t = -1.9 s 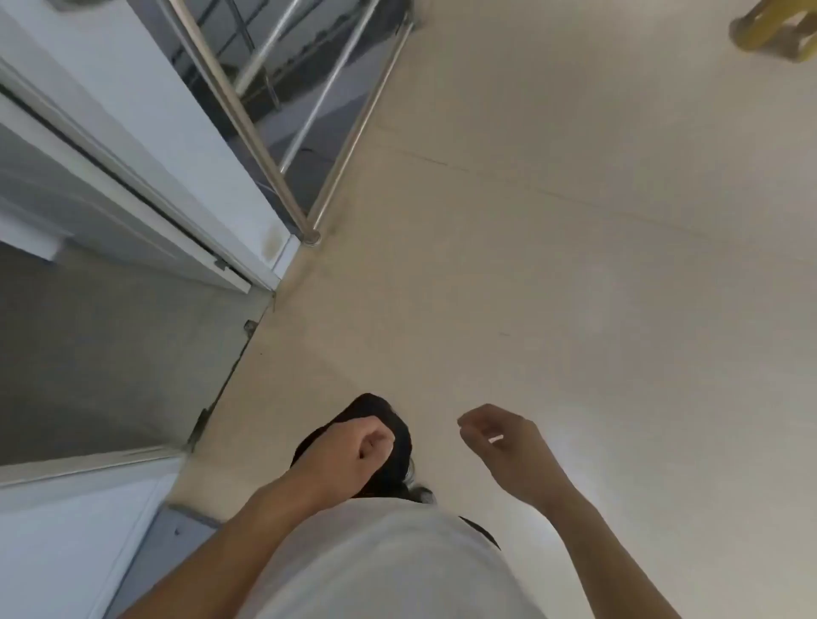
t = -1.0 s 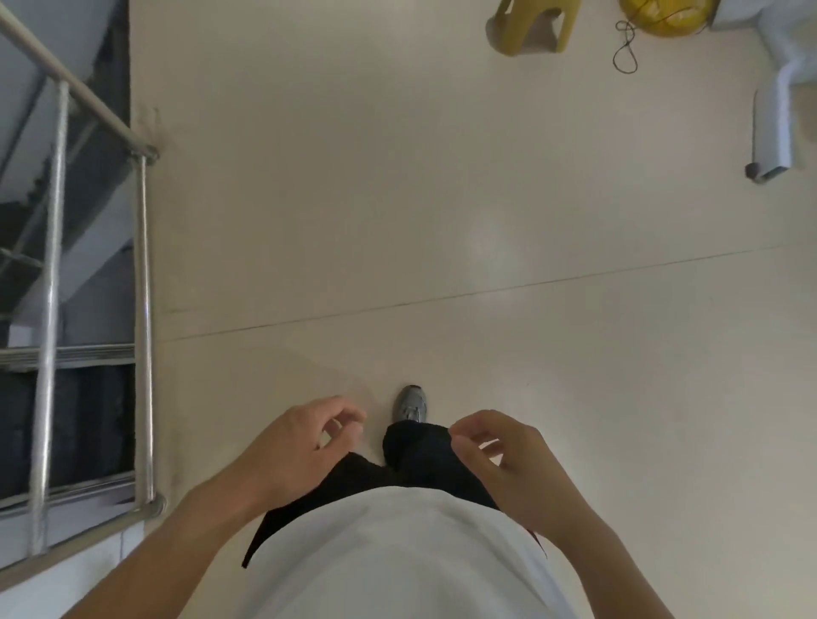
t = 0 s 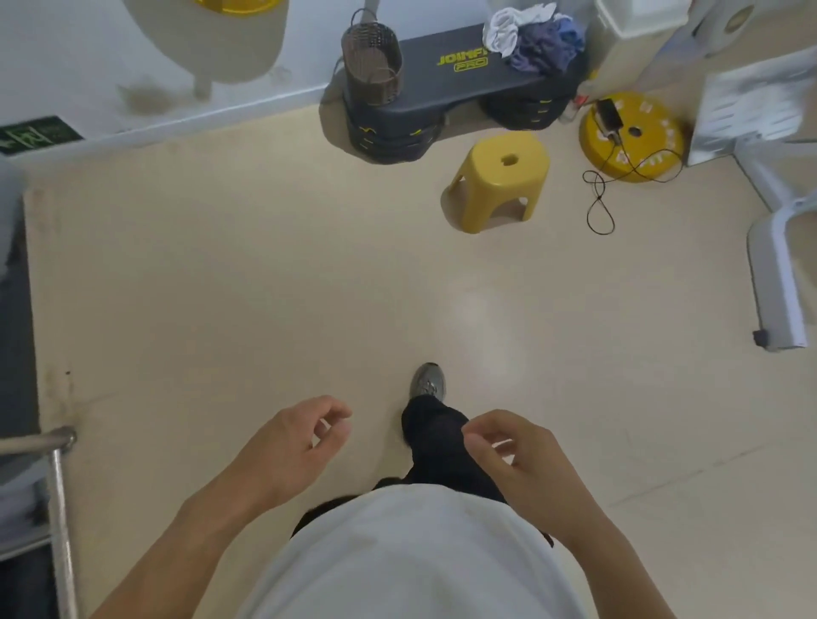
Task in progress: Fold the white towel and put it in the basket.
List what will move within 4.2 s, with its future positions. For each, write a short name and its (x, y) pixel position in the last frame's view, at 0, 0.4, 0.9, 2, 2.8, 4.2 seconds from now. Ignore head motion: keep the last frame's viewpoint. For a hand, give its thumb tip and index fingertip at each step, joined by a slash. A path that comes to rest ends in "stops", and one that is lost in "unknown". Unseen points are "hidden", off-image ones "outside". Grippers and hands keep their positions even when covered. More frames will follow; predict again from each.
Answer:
white towel: (508, 26) (508, 26) (508, 26) (508, 26) (507, 23) (462, 53)
left hand: (348, 421)/(356, 417) (351, 175)/(361, 179) outside outside (505, 20)/(500, 21) (471, 20)/(465, 25)
right hand: (471, 437)/(462, 441) (434, 117)/(432, 118) outside outside (527, 18)/(527, 14) (465, 16)/(469, 17)

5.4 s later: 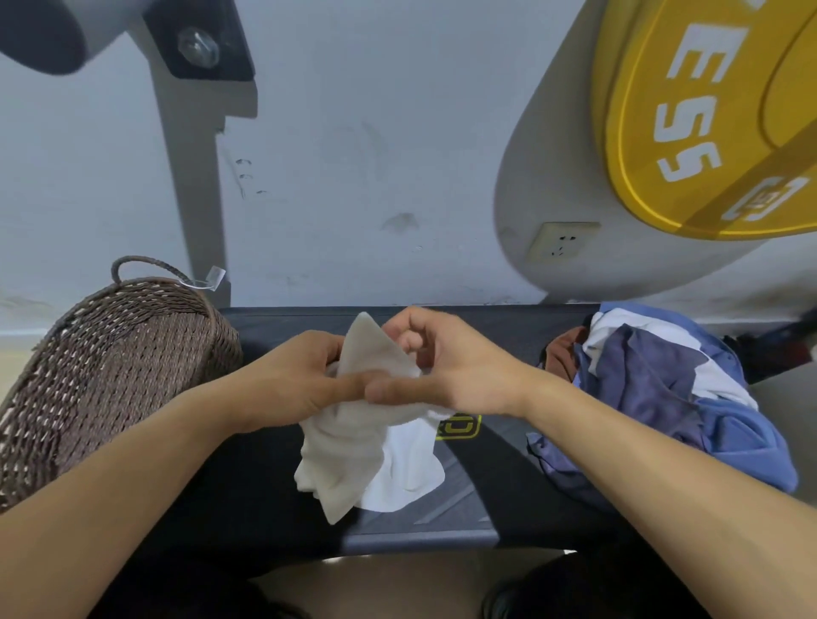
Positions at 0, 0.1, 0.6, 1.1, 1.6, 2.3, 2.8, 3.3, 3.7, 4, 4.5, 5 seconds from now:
white towel: (368, 431) (365, 431) (366, 401) (376, 404) (379, 404) (380, 410) (371, 402) (388, 429) (382, 425) (379, 424) (375, 442) (347, 428)
left hand: (398, 375)/(386, 385) (389, 379)/(386, 391) (335, 314)/(337, 313) (297, 334)/(299, 345) (354, 391)/(350, 369) (302, 401)/(300, 395) (349, 481)/(350, 436) (339, 428)/(338, 428) (384, 527)/(383, 496) (396, 513)/(402, 488) (345, 506)/(349, 511) (281, 439)/(284, 437)
right hand: (368, 396)/(379, 354) (369, 420)/(377, 364) (428, 374)/(449, 374) (470, 335)/(483, 347) (439, 380)/(446, 376) (488, 455)/(498, 433) (413, 489)/(423, 443) (446, 458)/(450, 464) (455, 522)/(442, 475) (454, 494)/(452, 481) (469, 523)/(461, 511) (377, 442)/(393, 445)

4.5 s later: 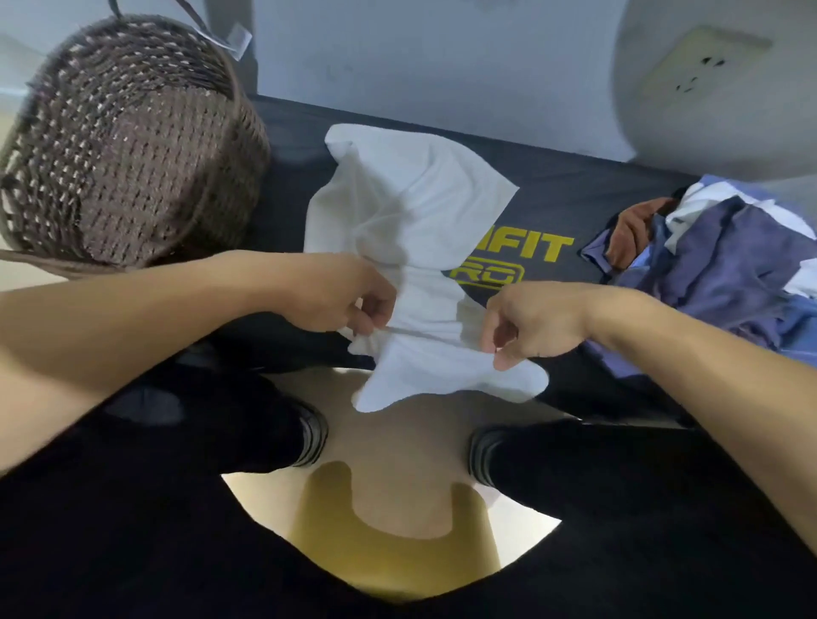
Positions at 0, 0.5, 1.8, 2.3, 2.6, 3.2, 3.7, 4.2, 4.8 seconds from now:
white towel: (415, 262) (389, 244) (435, 291) (434, 288) (436, 288) (436, 281) (438, 280) (446, 281) (445, 263)
left hand: (370, 324)/(374, 327) (309, 247)/(313, 247) (361, 287)/(331, 299) (340, 285)/(330, 282) (350, 263)/(316, 264) (363, 143)/(360, 158) (365, 216)/(343, 180) (430, 381)/(445, 345) (382, 215)/(382, 212)
right hand: (491, 364)/(485, 353) (413, 268)/(429, 277) (503, 285)/(515, 271) (482, 182)/(483, 180) (496, 225)/(526, 207) (559, 180)/(567, 190) (531, 225)/(545, 227) (491, 349)/(484, 319) (468, 304)/(489, 277)

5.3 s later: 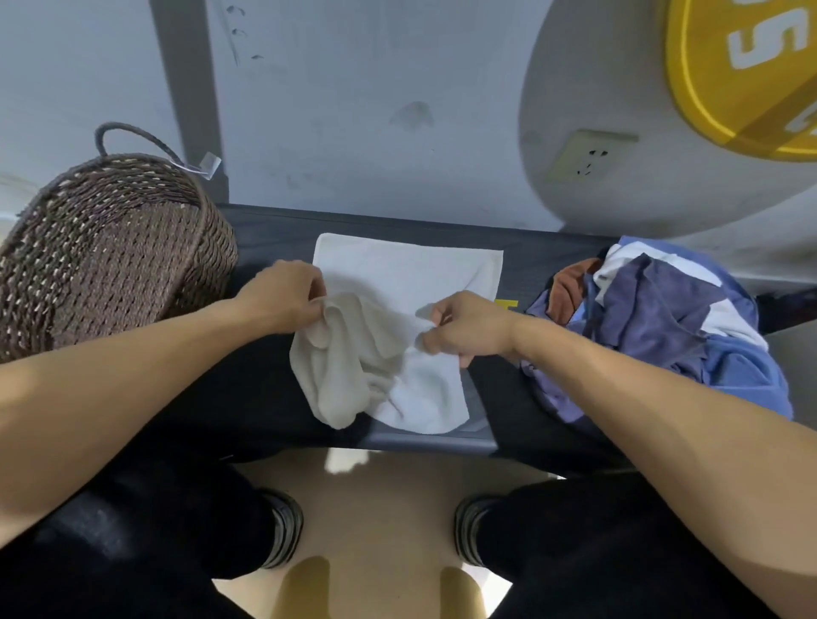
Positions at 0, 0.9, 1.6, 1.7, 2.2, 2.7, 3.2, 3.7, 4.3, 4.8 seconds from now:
white towel: (393, 332) (398, 313) (400, 315) (402, 325) (408, 337) (406, 336) (387, 335) (381, 333) (389, 338) (378, 331)
left hand: (324, 302)/(321, 302) (345, 369)/(329, 359) (335, 362)/(330, 346) (339, 376)/(340, 357) (335, 386)/(340, 378) (314, 355)/(312, 349) (303, 404)/(284, 398) (272, 377)/(288, 372) (286, 397)/(276, 384) (255, 403)/(258, 401)
right hand: (424, 346)/(436, 338) (432, 354)/(451, 349) (472, 377)/(481, 373) (489, 405)/(495, 397) (447, 323)/(459, 319) (339, 296)/(340, 266) (352, 259)/(346, 264) (337, 258)/(341, 236) (383, 241)/(380, 242) (347, 227)/(332, 221)

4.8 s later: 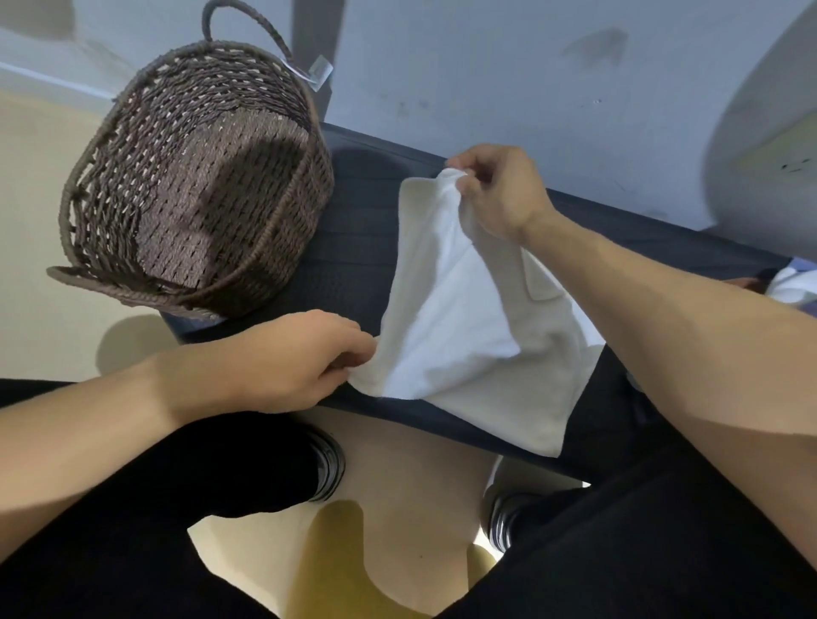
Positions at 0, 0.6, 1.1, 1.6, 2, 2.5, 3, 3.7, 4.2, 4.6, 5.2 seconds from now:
white towel: (485, 319) (483, 323) (485, 323) (489, 326) (490, 321) (480, 315) (488, 322) (480, 317) (480, 317) (479, 318) (450, 307)
left hand: (341, 371)/(347, 372) (374, 375)/(360, 354) (358, 378)/(344, 367) (374, 380)/(360, 374) (376, 341)/(361, 367) (366, 348)/(360, 332) (350, 326)/(345, 326) (341, 342)/(324, 348) (333, 329)/(320, 344) (331, 337)/(319, 329) (340, 327)/(332, 320)
right hand: (469, 184)/(451, 172) (449, 206)/(447, 204) (483, 209)/(479, 201) (449, 215)/(446, 199) (453, 181)/(453, 181) (455, 172)/(463, 197) (457, 170)/(463, 199) (444, 176)/(450, 187) (445, 160)/(455, 169) (444, 169)/(452, 173) (492, 206)/(502, 198)

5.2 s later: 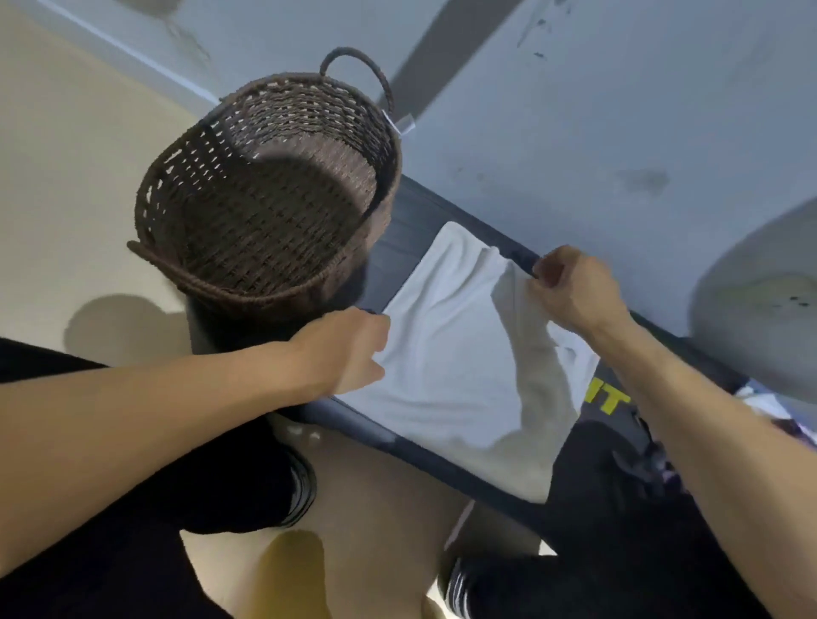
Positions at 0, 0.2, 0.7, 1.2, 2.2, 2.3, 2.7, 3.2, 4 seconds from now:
white towel: (470, 360) (470, 360) (476, 364) (478, 368) (464, 380) (464, 381) (463, 386) (461, 385) (469, 382)
left hand: (374, 358)/(368, 350) (381, 386)/(385, 354) (382, 396)/(387, 350) (368, 353)/(345, 362) (445, 297)/(450, 282) (442, 300)/(457, 276) (444, 283)/(436, 263) (454, 248)/(452, 246) (452, 246)/(451, 251)
right hand: (532, 282)/(540, 277) (527, 420)/(560, 433) (538, 471)/(550, 486) (555, 490)/(557, 505) (598, 354)/(592, 359) (594, 349)/(589, 361) (601, 346)/(606, 356) (611, 339)/(608, 365) (568, 387)/(576, 410)

